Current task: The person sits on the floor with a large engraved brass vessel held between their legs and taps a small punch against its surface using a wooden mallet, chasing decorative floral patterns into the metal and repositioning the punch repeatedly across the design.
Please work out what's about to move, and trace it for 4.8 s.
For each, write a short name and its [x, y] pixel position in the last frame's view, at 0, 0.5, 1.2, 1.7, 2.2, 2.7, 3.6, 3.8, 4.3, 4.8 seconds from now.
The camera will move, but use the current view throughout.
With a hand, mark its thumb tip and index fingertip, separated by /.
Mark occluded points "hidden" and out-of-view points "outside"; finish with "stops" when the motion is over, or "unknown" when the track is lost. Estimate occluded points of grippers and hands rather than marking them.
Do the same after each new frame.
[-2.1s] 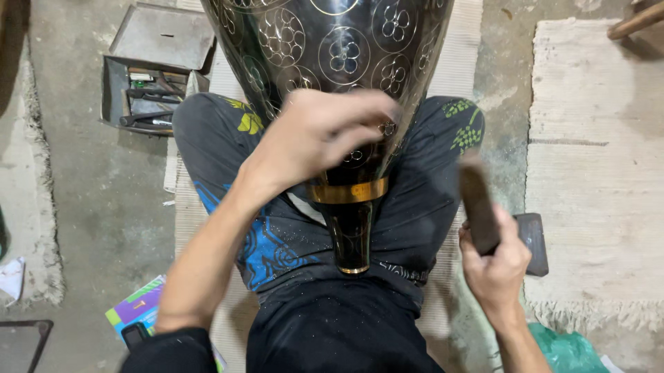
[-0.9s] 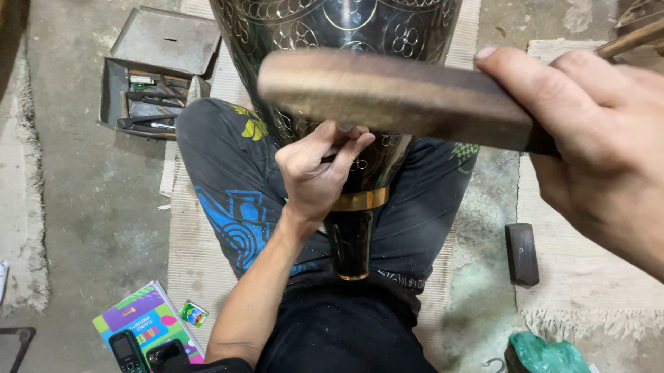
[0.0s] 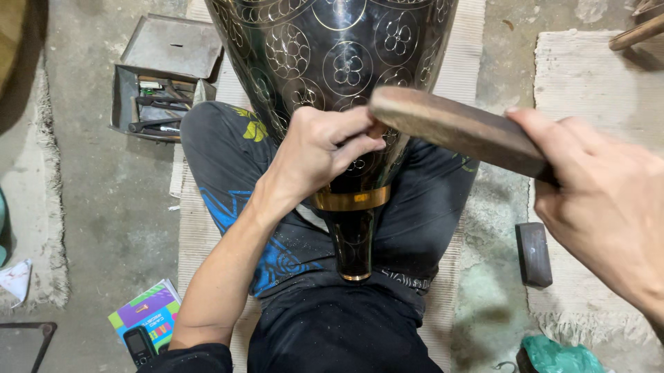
flat wooden mallet: [488, 140] [533, 168] [503, 183] [500, 182] [499, 158] [521, 170] [498, 125] [467, 129] [456, 150] [466, 138]
small brown-handled punch: [378, 128] [393, 133] [391, 143] [384, 136] [383, 137] [388, 142] [355, 132] [339, 141] hidden hidden
left hand: [383, 142]/[386, 113] [388, 152]/[407, 123] [388, 158]/[410, 132] [382, 154]/[393, 133] [381, 153]/[388, 129] [382, 159]/[394, 138] [364, 139]/[359, 116] [357, 143]/[347, 140] [346, 156]/[338, 148] [364, 145]/[354, 141]
right hand: [540, 167]/[529, 107] [524, 186]/[525, 140] [520, 198]/[517, 157] [521, 204]/[516, 162] [529, 185]/[531, 137] [509, 184]/[520, 143] [546, 171]/[518, 112] [546, 146]/[499, 90] [543, 144]/[470, 100] [549, 149]/[495, 100]

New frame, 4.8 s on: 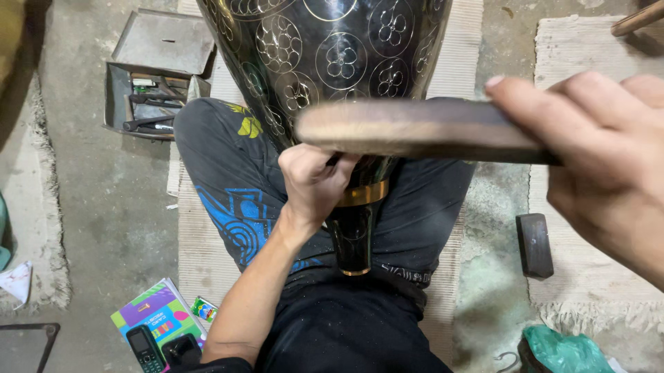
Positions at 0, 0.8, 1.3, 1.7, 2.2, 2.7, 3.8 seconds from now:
flat wooden mallet: [467, 132] [524, 182] [540, 212] [504, 198] [510, 158] [508, 112] [465, 129]
small brown-handled punch: hidden [409, 139] [428, 160] [394, 129] [384, 136] [362, 131] [253, 150]
left hand: [361, 140]/[351, 136] [403, 156]/[418, 130] [409, 176]/[446, 154] [392, 148]/[402, 118] [384, 149]/[392, 122] [362, 146]/[362, 125] [279, 136]/[257, 135]
right hand: [554, 142]/[497, 91] [531, 206]/[535, 161] [490, 226]/[517, 197] [488, 215]/[513, 181] [551, 180]/[539, 136] [557, 146]/[522, 104] [544, 184]/[512, 100]

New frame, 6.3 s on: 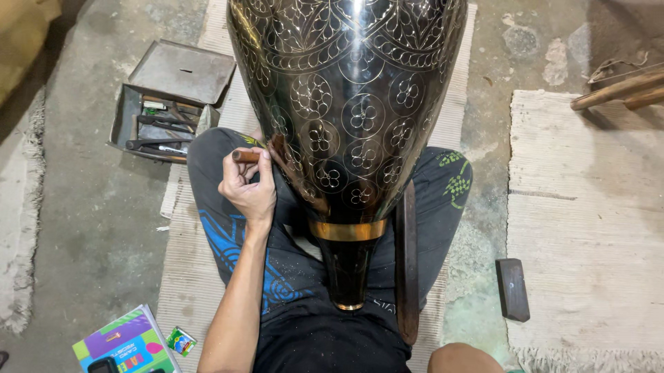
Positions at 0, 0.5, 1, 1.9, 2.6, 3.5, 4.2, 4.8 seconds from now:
engraved black and brass vase: [348, 114] [348, 114] [348, 114] [348, 115] [338, 127] [340, 114] [338, 114] [337, 126]
small brown-handled punch: [249, 156] [248, 157] [248, 158] [252, 148] [235, 183] [196, 88] hidden hidden
left hand: [264, 151]/[252, 149] [264, 152]/[252, 149] [264, 151]/[252, 149] [261, 144]/[258, 141] [243, 176]/[244, 174] [201, 73]/[209, 74] outside outside

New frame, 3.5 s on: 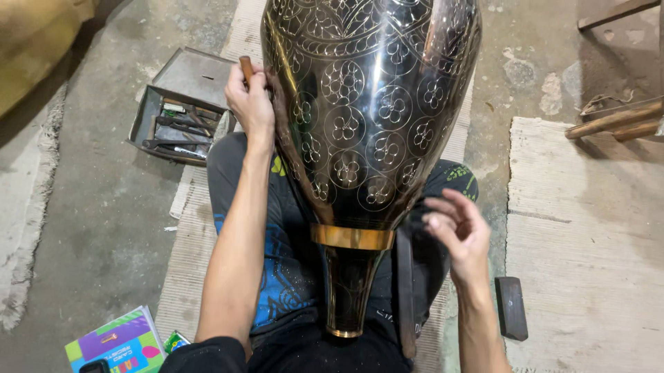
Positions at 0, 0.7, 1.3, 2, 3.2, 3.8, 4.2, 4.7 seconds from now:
engraved black and brass vase: [365, 109] [367, 102] [369, 112] [362, 136] stops
flat wooden mallet: [406, 290] [406, 290] [406, 290] [394, 295] [464, 244] [500, 247] [520, 231] [539, 189]
small brown-handled punch: [249, 73] hidden hidden [280, 151] [409, 216] [409, 226] [389, 215] [351, 213]
left hand: [256, 60]/[261, 62] outside outside [286, 151]/[284, 139] [403, 230]/[432, 203] [400, 238]/[425, 219] [383, 230]/[393, 199] [367, 220]/[355, 202]
right hand: [431, 220]/[442, 192] [330, 300]/[357, 243] [327, 324]/[310, 291] [379, 300]/[383, 271] [468, 274]/[484, 259] [507, 279]/[525, 254] [541, 269]/[547, 231] [564, 246]/[542, 197]

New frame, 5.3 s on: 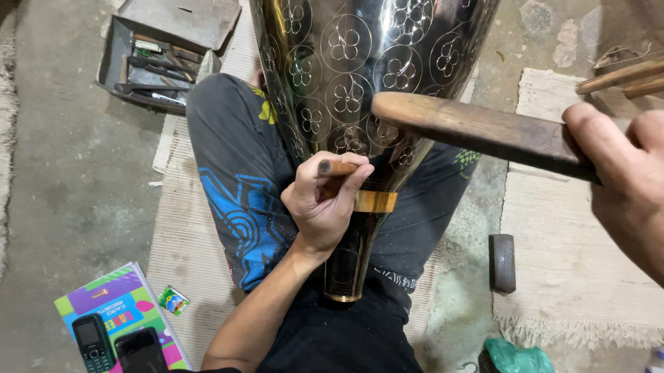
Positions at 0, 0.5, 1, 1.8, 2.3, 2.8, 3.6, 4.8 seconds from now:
flat wooden mallet: [524, 140] [504, 162] [526, 170] [537, 187] [522, 194] [564, 160] [513, 215] [485, 259]
small brown-handled punch: [340, 168] [347, 165] [383, 161] [395, 166] [385, 161] [380, 170] [438, 173] [442, 204]
left hand: [365, 170]/[338, 156] [365, 169]/[354, 166] [389, 171]/[387, 155] [397, 177]/[400, 156] [398, 172]/[396, 146] [395, 171]/[385, 162] [425, 190]/[450, 167] [423, 202]/[457, 203]
right hand: [582, 146]/[566, 122] [577, 166]/[561, 122] [586, 201]/[580, 167] [568, 202]/[572, 165] [557, 215]/[556, 180] [575, 196]/[595, 161] [512, 236]/[539, 218] [433, 262]/[451, 260]

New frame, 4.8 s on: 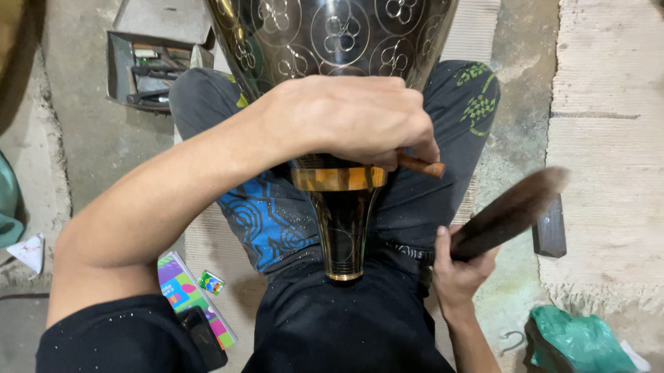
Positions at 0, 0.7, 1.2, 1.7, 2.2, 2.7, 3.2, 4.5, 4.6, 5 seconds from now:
flat wooden mallet: [498, 221] [498, 185] [585, 137] [482, 163] [505, 188] [586, 146] [531, 112] [465, 120] [412, 123] [495, 109]
small brown-handled punch: [417, 165] [392, 138] [370, 131] [391, 119] [401, 138] [376, 115] [334, 116] hidden hidden hidden
left hand: [394, 166]/[436, 162] [384, 152]/[411, 130] [367, 150]/[379, 121] [379, 135]/[406, 103] [379, 148]/[422, 128] [367, 132]/[387, 101] [342, 128]/[335, 87] [327, 144]/[310, 138] [326, 140]/[310, 133] [342, 128]/[326, 127]
right hand: [441, 229]/[461, 224] [496, 214]/[521, 198] [526, 197]/[543, 149] [483, 197]/[501, 159] [490, 209]/[516, 195] [544, 198]/[564, 176] [582, 139]/[568, 94] [559, 84]/[531, 35] [561, 86]/[532, 35] [561, 104]/[553, 42]

